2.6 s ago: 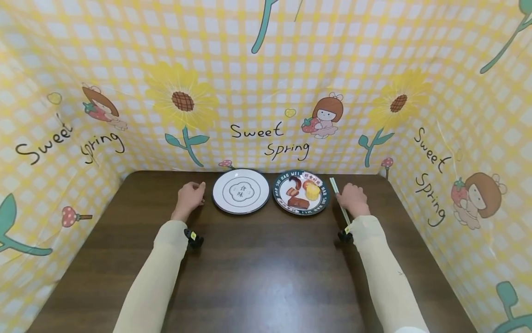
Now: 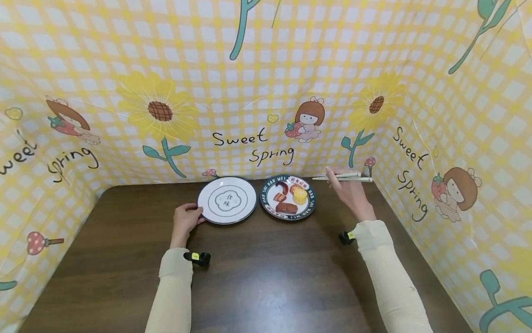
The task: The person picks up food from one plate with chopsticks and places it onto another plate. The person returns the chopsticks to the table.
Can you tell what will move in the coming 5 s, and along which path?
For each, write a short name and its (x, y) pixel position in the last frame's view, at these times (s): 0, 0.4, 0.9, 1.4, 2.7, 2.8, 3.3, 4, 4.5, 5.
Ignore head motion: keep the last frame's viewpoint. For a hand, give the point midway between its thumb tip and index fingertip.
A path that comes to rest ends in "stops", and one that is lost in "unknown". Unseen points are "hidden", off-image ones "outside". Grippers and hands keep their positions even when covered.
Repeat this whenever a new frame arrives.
pale green chopsticks: (343, 179) (336, 185) (323, 192) (312, 195) (309, 189) (309, 189) (303, 193) (297, 196) (296, 201) (295, 203)
right hand: (317, 175) (308, 181) (295, 188) (288, 196) (288, 190) (286, 190) (280, 193) (278, 197) (274, 198) (273, 199)

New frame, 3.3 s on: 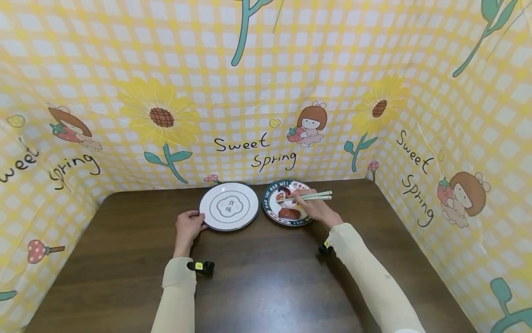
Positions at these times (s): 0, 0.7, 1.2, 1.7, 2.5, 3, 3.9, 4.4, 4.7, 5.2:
pale green chopsticks: (306, 198) (300, 201) (299, 206) (298, 208) (293, 210) (286, 210) (278, 213) (274, 213) stops
striped pork belly piece: (280, 198) (280, 198) (279, 195) (278, 195) (272, 195) (264, 197) (255, 200) (251, 201) stops
right hand: (283, 198) (281, 202) (277, 203) (276, 204) (271, 204) (264, 204) (254, 208) (250, 209) stops

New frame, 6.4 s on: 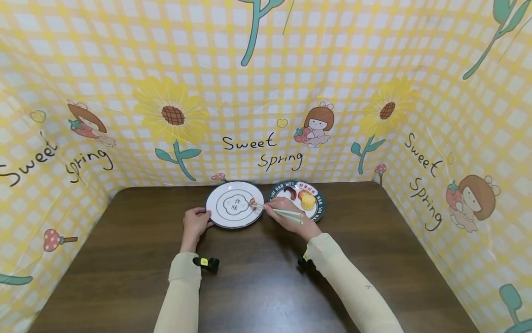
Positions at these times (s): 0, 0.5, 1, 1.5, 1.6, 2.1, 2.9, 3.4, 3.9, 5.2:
pale green chopsticks: (278, 211) (285, 210) (299, 208) (312, 207) (314, 206) (318, 198) (320, 194) (318, 193) hidden (308, 201)
right hand: (255, 207) (260, 205) (274, 205) (291, 206) (293, 205) (297, 198) (300, 194) (297, 193) unknown

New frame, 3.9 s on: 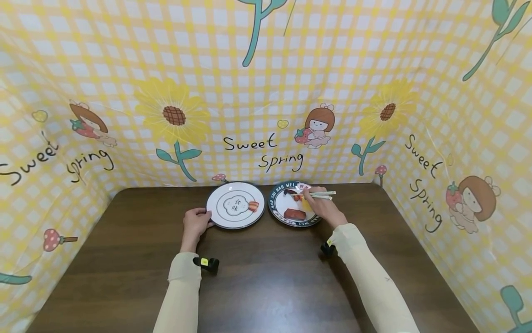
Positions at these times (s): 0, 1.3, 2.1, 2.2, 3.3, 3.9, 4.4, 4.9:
pale green chopsticks: hidden (308, 202) (305, 205) (305, 205) (296, 210) (286, 215) (280, 219) (275, 221)
dark red curved food piece: hidden (287, 187) (283, 188) (282, 188) (271, 194) (258, 199) (252, 205) (247, 208)

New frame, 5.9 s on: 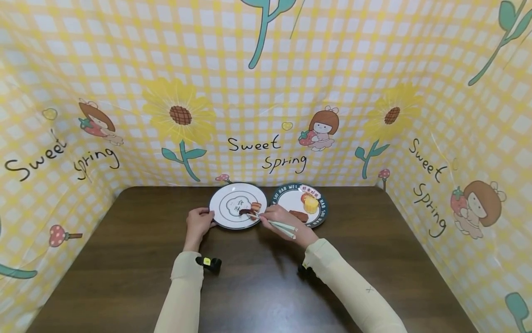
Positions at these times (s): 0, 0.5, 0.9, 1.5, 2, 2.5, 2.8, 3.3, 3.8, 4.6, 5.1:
pale green chopsticks: (273, 224) (273, 223) (276, 219) (287, 216) (309, 214) (331, 214) (336, 214) (335, 217) (337, 216) (324, 218) (322, 218)
right hand: (252, 219) (251, 220) (251, 216) (262, 211) (282, 207) (304, 206) (312, 207) (314, 212) (315, 213) (307, 214) (306, 214)

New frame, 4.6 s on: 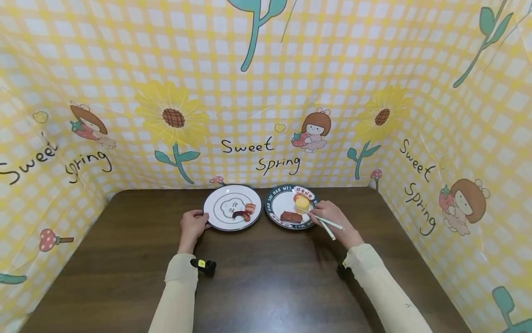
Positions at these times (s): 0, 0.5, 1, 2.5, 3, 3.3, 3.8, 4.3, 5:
pale green chopsticks: (318, 218) (315, 219) (315, 219) (308, 217) (302, 217) (298, 219) (290, 222) (282, 224) (274, 227)
round yellow food piece: (303, 205) (302, 205) (301, 205) (292, 199) (285, 198) (278, 200) (268, 204) (259, 205) (251, 209)
right hand: (301, 214) (300, 215) (299, 214) (290, 212) (285, 211) (281, 214) (271, 216) (262, 218) (255, 222)

